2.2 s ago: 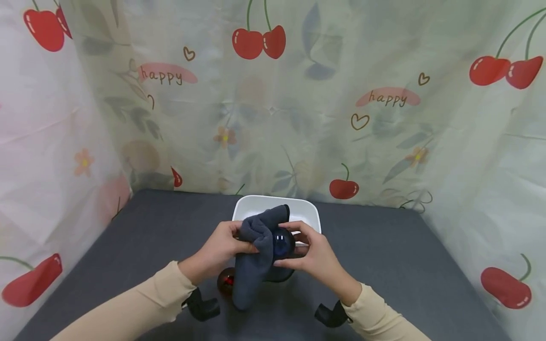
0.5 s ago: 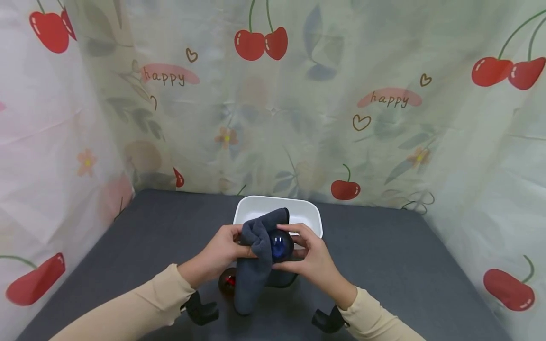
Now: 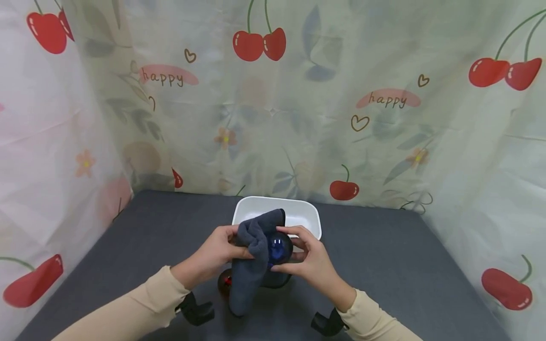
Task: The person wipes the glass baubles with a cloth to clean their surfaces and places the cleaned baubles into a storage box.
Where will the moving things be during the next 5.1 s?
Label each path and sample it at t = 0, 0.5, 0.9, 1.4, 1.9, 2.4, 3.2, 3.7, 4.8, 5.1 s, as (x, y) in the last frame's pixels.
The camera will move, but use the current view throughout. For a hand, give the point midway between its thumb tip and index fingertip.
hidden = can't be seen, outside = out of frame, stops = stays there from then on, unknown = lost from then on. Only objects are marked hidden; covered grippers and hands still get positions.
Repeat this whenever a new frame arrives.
dark gray cloth: (254, 260) (237, 245) (215, 240) (203, 240) (203, 239) (203, 238) (196, 236) (187, 231) (191, 234) (195, 235)
blue glass bauble: (280, 248) (281, 244) (287, 232) (289, 219) (286, 233) (285, 233) (271, 236) stops
red glass bauble: (225, 283) (225, 283) (225, 283) (225, 283) (225, 283) (225, 283) (225, 283) (225, 283) (234, 287) (249, 268)
left hand: (258, 244) (234, 234) (209, 230) (196, 230) (195, 230) (197, 229) (189, 225) (182, 223) (184, 225) (190, 225)
right hand: (275, 245) (279, 243) (284, 231) (287, 218) (286, 231) (284, 231) (282, 219) (253, 258) (233, 281) (246, 262)

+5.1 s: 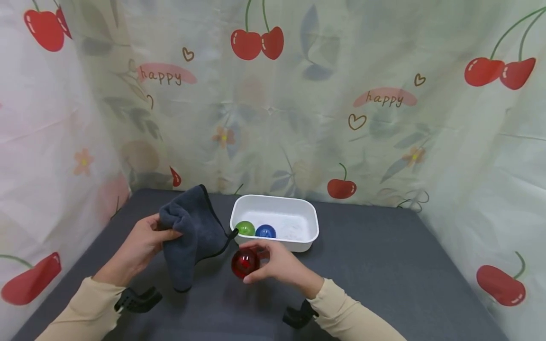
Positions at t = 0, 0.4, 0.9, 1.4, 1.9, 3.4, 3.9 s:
dark gray cloth: (193, 233) (216, 235) (246, 244) (256, 248) (254, 252) (250, 250) (251, 255)
red glass bauble: (246, 263) (270, 234) (273, 233) (276, 237) (275, 236) (274, 236) (275, 243)
left hand: (188, 223) (212, 225) (251, 232) (260, 233) (258, 236) (255, 235) (259, 239)
right hand: (243, 259) (266, 231) (268, 230) (269, 233) (270, 235) (270, 236) (269, 241)

